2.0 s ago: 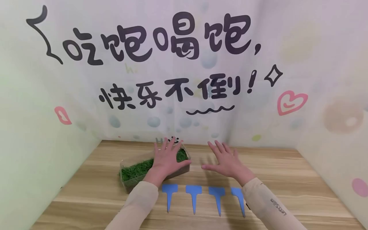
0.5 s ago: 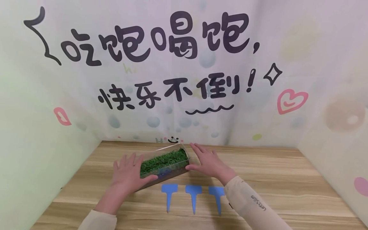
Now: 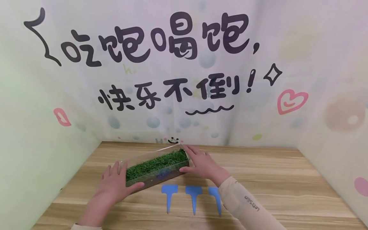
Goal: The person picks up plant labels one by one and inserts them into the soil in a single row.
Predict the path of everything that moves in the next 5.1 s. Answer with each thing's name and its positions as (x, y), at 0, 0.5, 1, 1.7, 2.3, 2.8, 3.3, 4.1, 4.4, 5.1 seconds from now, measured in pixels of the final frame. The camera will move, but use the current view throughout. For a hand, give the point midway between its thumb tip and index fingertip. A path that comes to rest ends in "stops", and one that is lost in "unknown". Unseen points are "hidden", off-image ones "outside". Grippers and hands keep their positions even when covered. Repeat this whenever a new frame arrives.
clear planter box with grass and soil: (156, 169) (155, 169) (156, 169) (174, 163) (192, 162) (199, 163) (200, 166) stops
left hand: (135, 171) (130, 175) (127, 172) (145, 159) (163, 155) (170, 150) (173, 150) stops
right hand: (181, 157) (176, 160) (182, 163) (200, 159) (219, 160) (227, 163) (228, 165) (200, 171) (181, 181) (179, 199)

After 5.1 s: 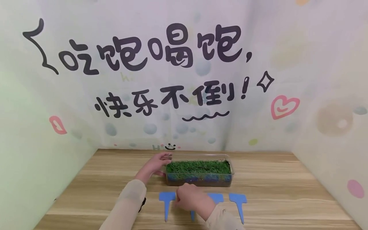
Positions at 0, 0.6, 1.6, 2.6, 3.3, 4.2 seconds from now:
blue T-shaped plant label: (167, 201) (166, 202) hidden (166, 202) (170, 197) (175, 184)

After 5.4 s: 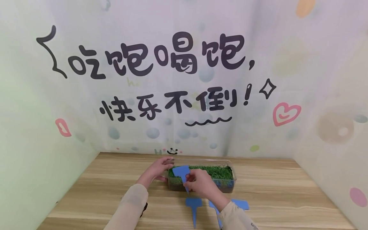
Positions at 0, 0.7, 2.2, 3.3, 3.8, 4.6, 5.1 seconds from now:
blue T-shaped plant label: (183, 176) (184, 171) (185, 164) (184, 161) (184, 160) (181, 162) (179, 161)
right hand: (183, 184) (184, 178) (185, 171) (184, 166) (184, 165) (180, 163) (179, 161)

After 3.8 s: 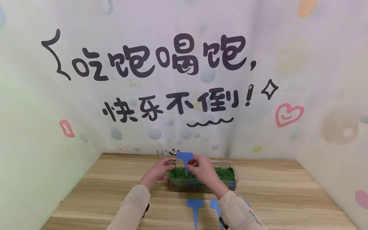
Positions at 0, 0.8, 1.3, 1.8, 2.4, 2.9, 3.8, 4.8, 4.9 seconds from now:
blue T-shaped plant label: (186, 161) (182, 163) (181, 161) (179, 163) (178, 164) (179, 166) stops

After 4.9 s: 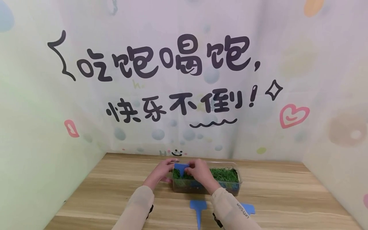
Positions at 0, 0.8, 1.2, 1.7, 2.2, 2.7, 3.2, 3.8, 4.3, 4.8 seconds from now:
right hand: (184, 170) (185, 168) (188, 165) (193, 165) (195, 166) (196, 166) (197, 167) (198, 169) (199, 170) (200, 171)

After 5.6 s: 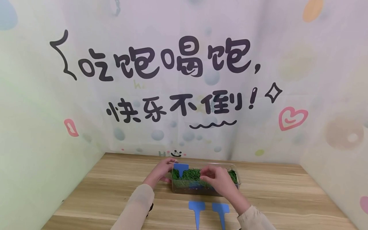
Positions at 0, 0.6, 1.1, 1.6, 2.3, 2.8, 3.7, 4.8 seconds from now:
right hand: (199, 175) (199, 179) (199, 183) (199, 188) (198, 194) (198, 197) (199, 214) (200, 215)

